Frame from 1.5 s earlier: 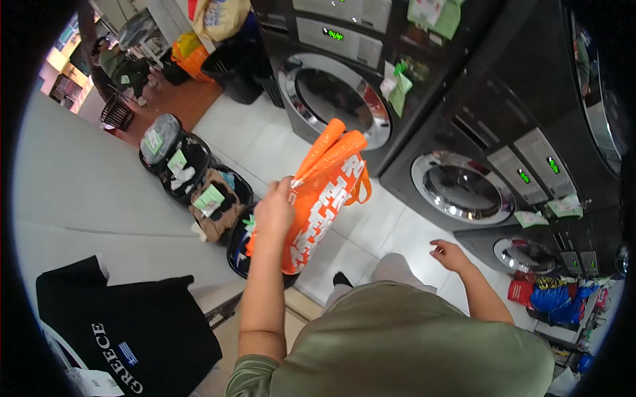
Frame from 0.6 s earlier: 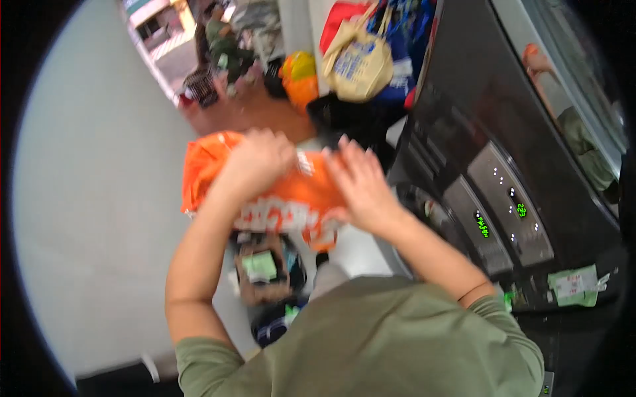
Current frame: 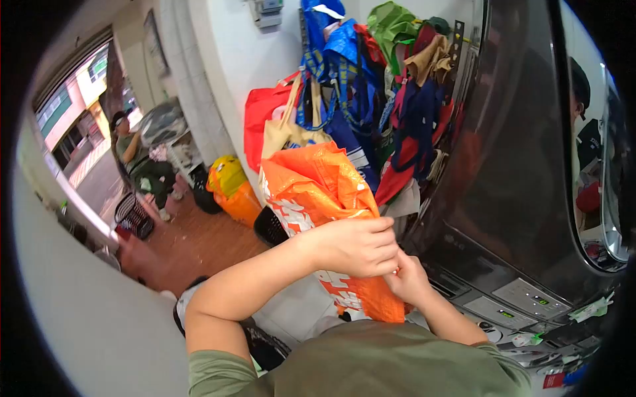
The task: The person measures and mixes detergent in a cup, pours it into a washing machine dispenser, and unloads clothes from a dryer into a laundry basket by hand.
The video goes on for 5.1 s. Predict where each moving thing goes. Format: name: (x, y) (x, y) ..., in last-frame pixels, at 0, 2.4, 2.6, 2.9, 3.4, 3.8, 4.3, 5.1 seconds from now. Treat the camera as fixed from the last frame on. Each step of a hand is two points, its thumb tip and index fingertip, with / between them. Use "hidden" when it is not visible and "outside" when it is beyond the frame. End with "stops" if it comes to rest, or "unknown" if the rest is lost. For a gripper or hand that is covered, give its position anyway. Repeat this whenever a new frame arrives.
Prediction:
orange bag with white lettering: (333, 223) (433, 62) (433, 62) (433, 62) hidden hidden hidden hidden
green laundry ticket with white receipt: (521, 344) (521, 344) (521, 344) (521, 344) (521, 344) (509, 356) (502, 356) (499, 331)

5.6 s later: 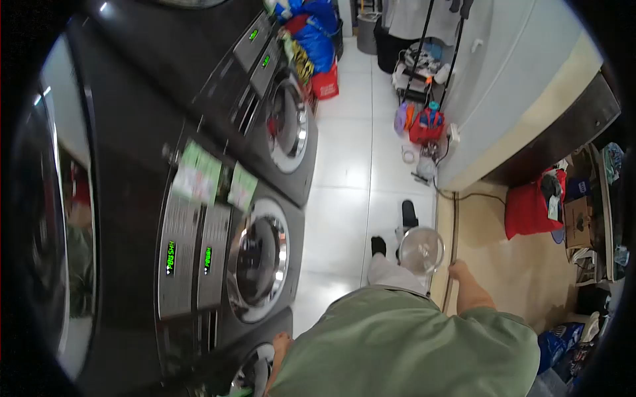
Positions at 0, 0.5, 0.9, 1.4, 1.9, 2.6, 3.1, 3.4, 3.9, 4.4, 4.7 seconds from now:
left hand: (287, 328)/(287, 326) (309, 220)/(305, 221) (332, 73)/(330, 76) (343, 15)/(341, 16) outside outside outside outside outside outside outside
right hand: (449, 268)/(451, 270) (399, 136)/(399, 136) (404, 88)/(408, 92) (344, 6)/(344, 8) (371, 16)/(373, 19) outside outside outside outside outside outside

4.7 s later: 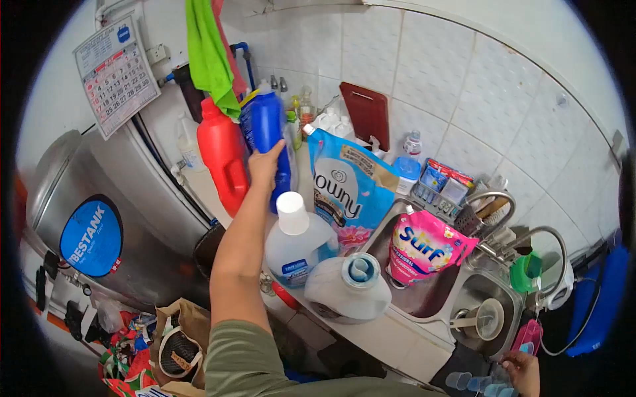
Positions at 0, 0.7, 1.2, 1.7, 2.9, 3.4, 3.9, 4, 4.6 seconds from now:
blue Breeze detergent bottle: (268, 139) (419, 105) hidden hidden (562, 374) (561, 366) (545, 357) (544, 356) (533, 356)
clear plastic measuring cup: (479, 384) (479, 384) (479, 384) (479, 384) (482, 381) (515, 360) (493, 337) (486, 334) (459, 334)

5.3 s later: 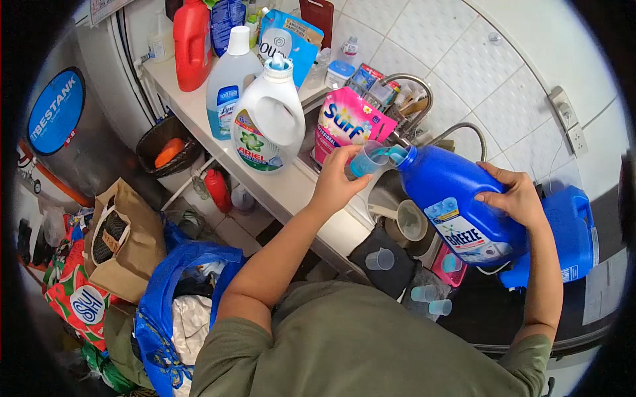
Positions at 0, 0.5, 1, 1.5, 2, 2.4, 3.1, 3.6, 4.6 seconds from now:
blue Breeze detergent bottle: (459, 206) (451, 202) (417, 146) (337, 61) (306, 43) (297, 52) stops
clear plastic measuring cup: (367, 160) (366, 145) (370, 70) (221, 213) (223, 233) (321, 181) (429, 197) (437, 205) (411, 191)
metal faucet handle: (432, 161) (432, 161) (432, 161) (432, 161) (432, 161) (432, 161) (439, 157) (438, 162) (446, 157)
left hand: (369, 177)/(359, 149) (369, 164)/(357, 133) (377, 102)/(358, 53) (247, 229)/(216, 191) (241, 232)/(220, 205) (335, 193)/(325, 156) (425, 207)/(427, 189) (434, 215)/(436, 198) (411, 205)/(409, 184)
right hand: (481, 199)/(482, 167) (476, 201)/(482, 191) (446, 155)/(447, 150) (351, 57)/(358, 60) (308, 54)/(314, 54) (346, 88)/(353, 83) (440, 160)/(441, 156) (431, 170)/(430, 164) (410, 234)/(408, 234)

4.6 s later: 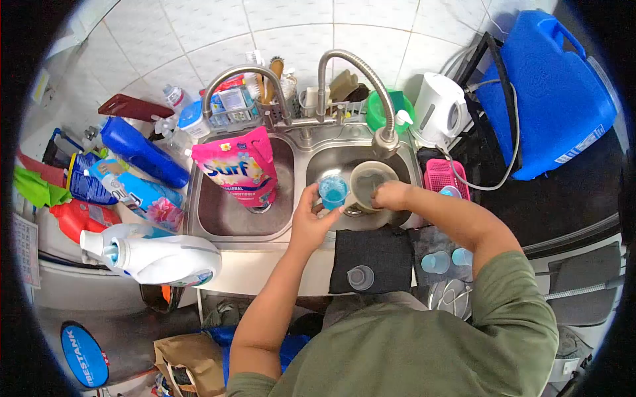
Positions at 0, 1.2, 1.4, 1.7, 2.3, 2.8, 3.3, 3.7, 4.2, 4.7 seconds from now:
clear plastic measuring cup: (332, 193) (468, 212) (467, 210) (469, 202) (441, 200) (441, 204) (427, 217) (409, 221) (394, 300) outside
thin white stirring stick: hidden (518, 217) (516, 212) (522, 205) (482, 199) (487, 194) (467, 220) (474, 216) hidden hidden
left hand: (342, 209)/(324, 184) (475, 230)/(460, 204) (475, 225)/(459, 201) (477, 219)/(460, 193) (449, 217)/(432, 195) (452, 216)/(434, 196) (440, 228)/(418, 210) (424, 232)/(397, 218) (413, 302)/(380, 302) outside
right hand: (382, 205)/(381, 204) (525, 202)/(522, 196) (523, 196)/(521, 192) (528, 191)/(525, 185) (490, 182)/(488, 177) (492, 184)/(489, 177) (474, 206)/(472, 197) (488, 190)/(488, 187) (415, 191)/(411, 180) (412, 375)/(401, 373)

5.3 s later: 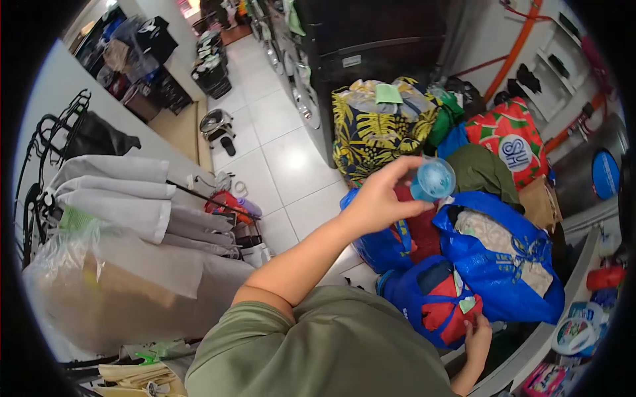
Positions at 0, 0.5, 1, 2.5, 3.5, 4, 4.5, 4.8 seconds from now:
clear plastic measuring cup: (432, 181) (290, 68) (231, 41) (204, 22) outside outside stops
left hand: (427, 208)/(428, 165) (295, 81)/(287, 64) (233, 48)/(229, 39) (205, 26)/(203, 24) (227, 5)/(229, 7) outside (229, 1)/(232, 2) (225, 2)/(229, 3)
right hand: (468, 324)/(476, 314) (406, 240)/(412, 229) (329, 151)/(336, 145) (201, 23)/(205, 19) (226, 1)/outside outside stops

